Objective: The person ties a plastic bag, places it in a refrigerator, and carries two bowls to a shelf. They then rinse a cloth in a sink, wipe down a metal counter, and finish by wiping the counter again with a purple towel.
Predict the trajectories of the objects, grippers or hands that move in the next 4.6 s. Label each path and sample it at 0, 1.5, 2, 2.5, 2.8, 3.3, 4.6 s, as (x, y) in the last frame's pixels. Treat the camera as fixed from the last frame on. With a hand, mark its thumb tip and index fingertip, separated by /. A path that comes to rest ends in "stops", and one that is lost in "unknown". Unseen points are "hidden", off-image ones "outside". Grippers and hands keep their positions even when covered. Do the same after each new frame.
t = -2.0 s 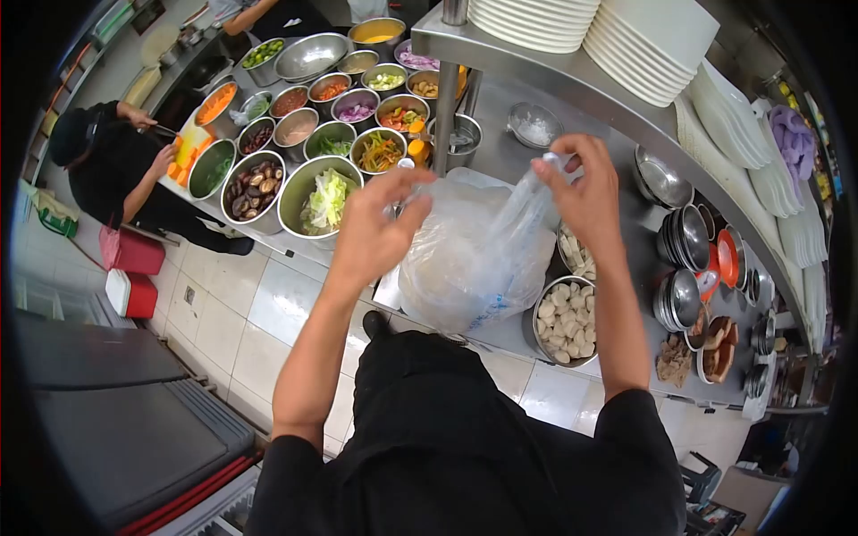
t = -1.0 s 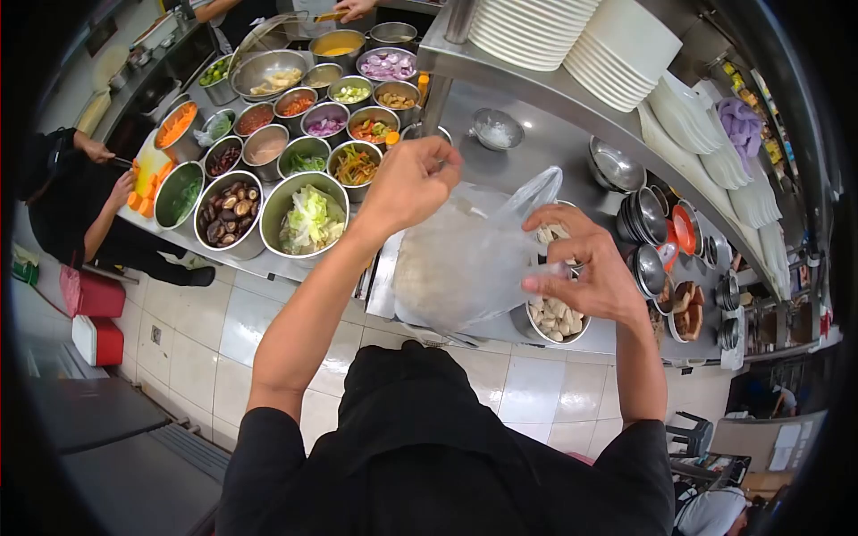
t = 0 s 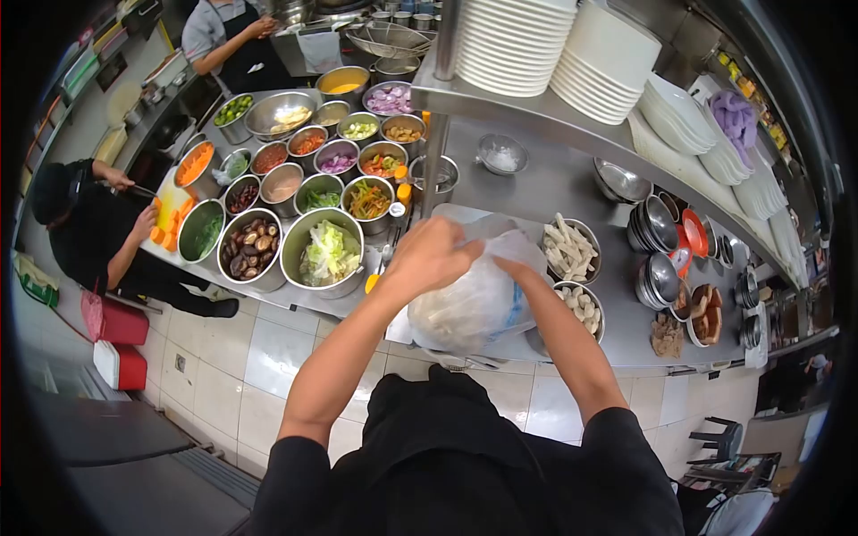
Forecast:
clear plastic bag of food: (469, 295) (486, 276) (482, 276) (485, 275) (473, 280) (476, 278) (470, 292)
left hand: (477, 243)/(452, 250) (476, 287)/(482, 301) (469, 274)/(481, 291) (461, 283)/(464, 281) (431, 335)/(433, 331) (443, 327)/(439, 330) (468, 231)/(476, 240)
right hand: (487, 239)/(495, 233) (502, 245)/(500, 237) (473, 263)/(477, 278) (545, 221)/(549, 217) (516, 227)/(514, 224) (528, 217)/(529, 222) (482, 224)/(485, 230)

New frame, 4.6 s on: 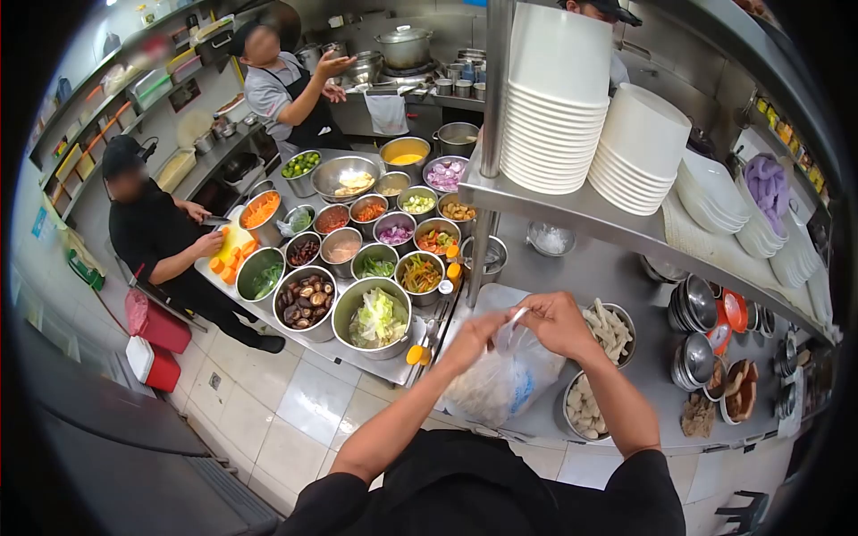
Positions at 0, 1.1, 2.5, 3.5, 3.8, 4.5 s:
clear plastic bag of food: (499, 373) (532, 373) (500, 374) (523, 368) (524, 365) (505, 358)
left hand: (504, 317)/(511, 325) (509, 331)/(507, 345) (507, 341)/(507, 340) (513, 358)/(506, 361) (501, 393)/(509, 373) (464, 391)/(463, 388)
right hand: (515, 313)/(518, 318) (555, 311)/(549, 301) (515, 342)/(513, 339) (527, 342)/(517, 338) (541, 332)/(531, 322) (507, 376)/(508, 346)

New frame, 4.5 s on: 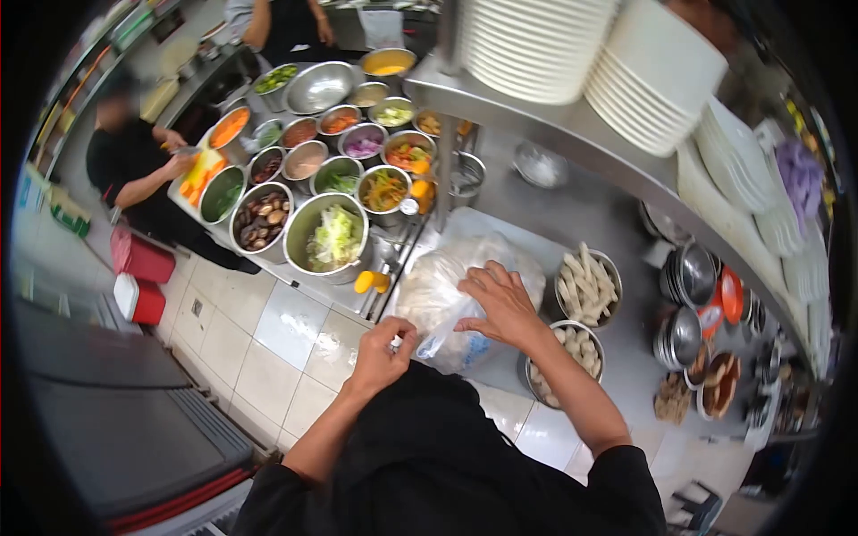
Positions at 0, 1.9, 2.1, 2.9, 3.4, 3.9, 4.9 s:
clear plastic bag of food: (463, 297) (126, 283) (116, 282) (105, 264) (102, 278) (120, 319) (126, 372)
gray refrigerator door: (87, 351) (87, 351) (87, 351) (39, 329) (55, 321) (68, 339) (55, 330)
left hand: (412, 330)/(411, 327) (267, 445)/(272, 447) (211, 389)/(218, 395) (42, 307)/(44, 309) (58, 267)/(56, 271) (66, 269)/(66, 270) (64, 271)/(64, 272)
right hand: (462, 319)/(467, 284) (115, 279)/(123, 265) (108, 281)/(114, 265) (98, 264)/(100, 263) (94, 281)/(96, 283) (110, 326)/(113, 331) (125, 337)/(127, 338)

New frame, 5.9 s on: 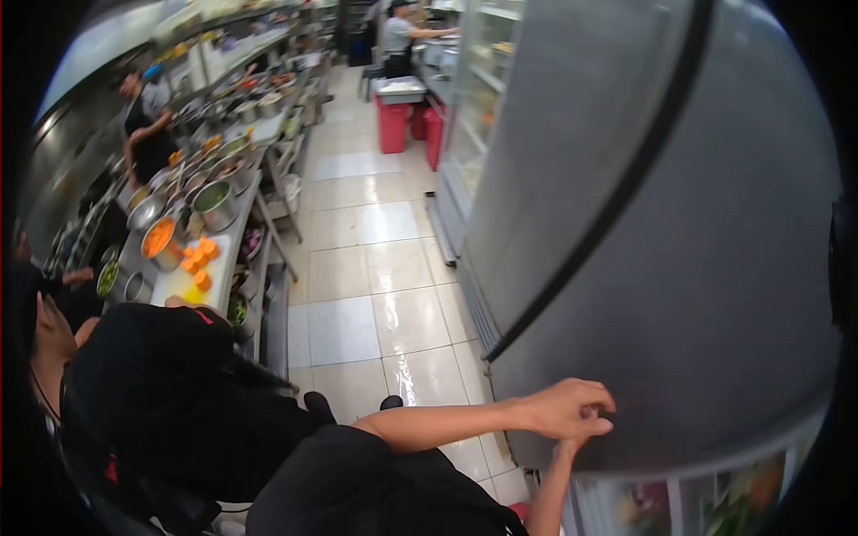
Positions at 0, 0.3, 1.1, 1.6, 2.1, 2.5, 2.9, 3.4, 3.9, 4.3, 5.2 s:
steel bowl of pale food sticks: hidden (246, 112) (246, 112) (246, 112) (246, 112) (246, 112) (245, 111) (265, 85) (296, 68) (319, 61) (334, 49)
steel bowl of white food balls: hidden (269, 105) (269, 105) (269, 105) (269, 105) (269, 105) (281, 99) (311, 74) (330, 68) (346, 61) (350, 47)
gray refrigerator door: (697, 295) (393, 29) stops
left hand: (606, 420)/(610, 403) (431, 262)/(430, 267) (333, 199)/(332, 207) (298, 170)/(299, 175) (272, 117)/(270, 119) (249, 115)/(248, 117) (243, 118)/(242, 118) (263, 89)/(260, 90) (291, 71)/(289, 72) (314, 62)/(313, 64) (330, 50)/(329, 50)
right hand: (571, 407)/(580, 404) (584, 381)/(590, 388) (459, 260)/(461, 262) (368, 139)/(369, 142) (349, 114)/(350, 117) (277, 102)/(278, 104) (290, 98)/(291, 97) (320, 76)/(321, 75) (340, 69)/(337, 73) (354, 65)/(356, 65) (357, 53)/(358, 52)

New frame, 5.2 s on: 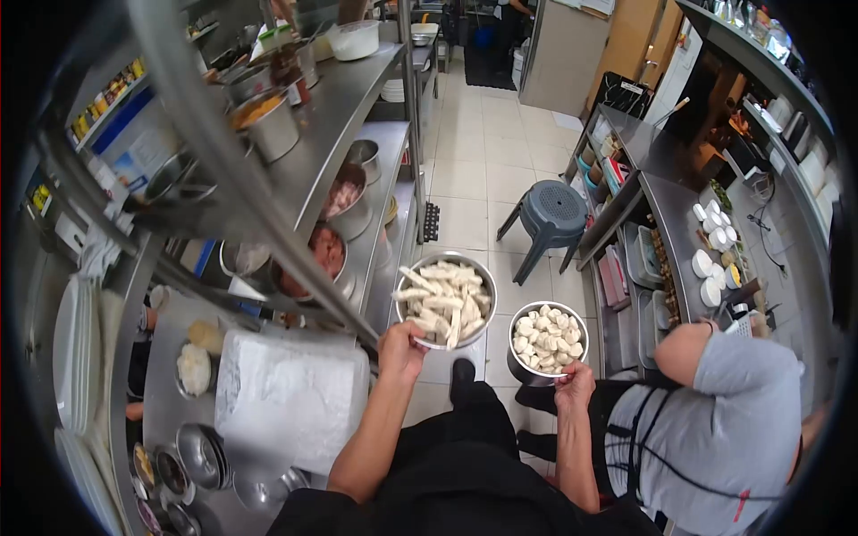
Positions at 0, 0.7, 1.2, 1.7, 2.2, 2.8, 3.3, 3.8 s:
steel bowl of pale food sticks: (445, 300) (374, 129) hidden hidden hidden hidden hidden hidden
steel bowl of white food balls: (547, 340) (442, 137) (388, 114) (382, 117) (382, 117) hidden hidden hidden
left hand: (417, 323)/(411, 320) (368, 134)/(366, 135) (368, 137)/(367, 138) (408, 308)/(402, 316) (402, 516)/(398, 523) outside outside outside
right hand: (567, 360)/(573, 364) (468, 163)/(473, 162) (407, 130)/(406, 129) (403, 208)/(406, 213) (337, 513)/(324, 513) outside outside outside

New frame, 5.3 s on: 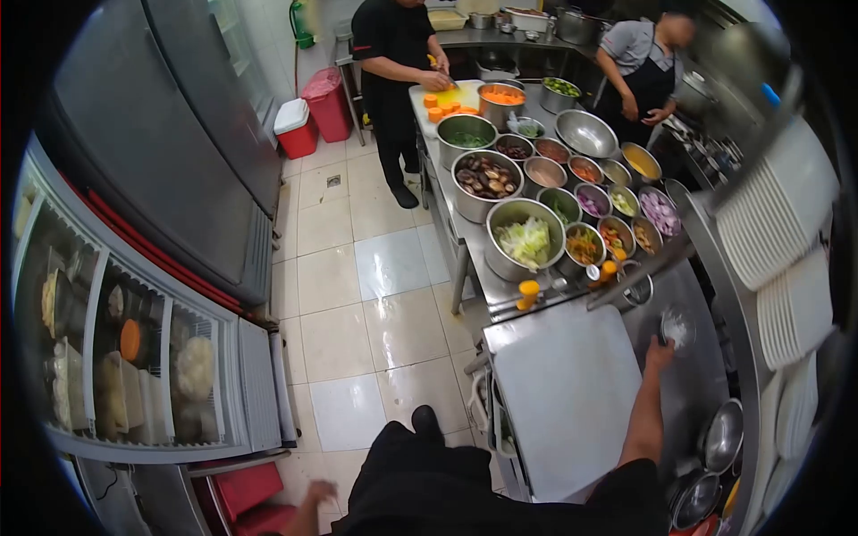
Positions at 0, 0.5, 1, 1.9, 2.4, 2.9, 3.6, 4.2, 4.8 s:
small steel bowl with white powder: (672, 328) (575, 278) (337, 113) (314, 64) (312, 56) (365, 42) (391, 63) stops
left hand: (335, 499)/(343, 488) (321, 315)/(319, 321) (314, 393)/(320, 397) (279, 167)/(281, 169) (286, 177)/(288, 179) (294, 58)/(297, 61) (378, 27)/(375, 29) (376, 32)/(376, 33) (375, 45)/(379, 46)
right hand: (652, 331)/(666, 334) (579, 324)/(593, 311) (350, 126)/(358, 117) (313, 69)/(322, 69) (310, 57)/(314, 60) (366, 38)/(366, 45) (390, 58)/(389, 63) (379, 42)/(378, 44) (377, 39)/(375, 40)

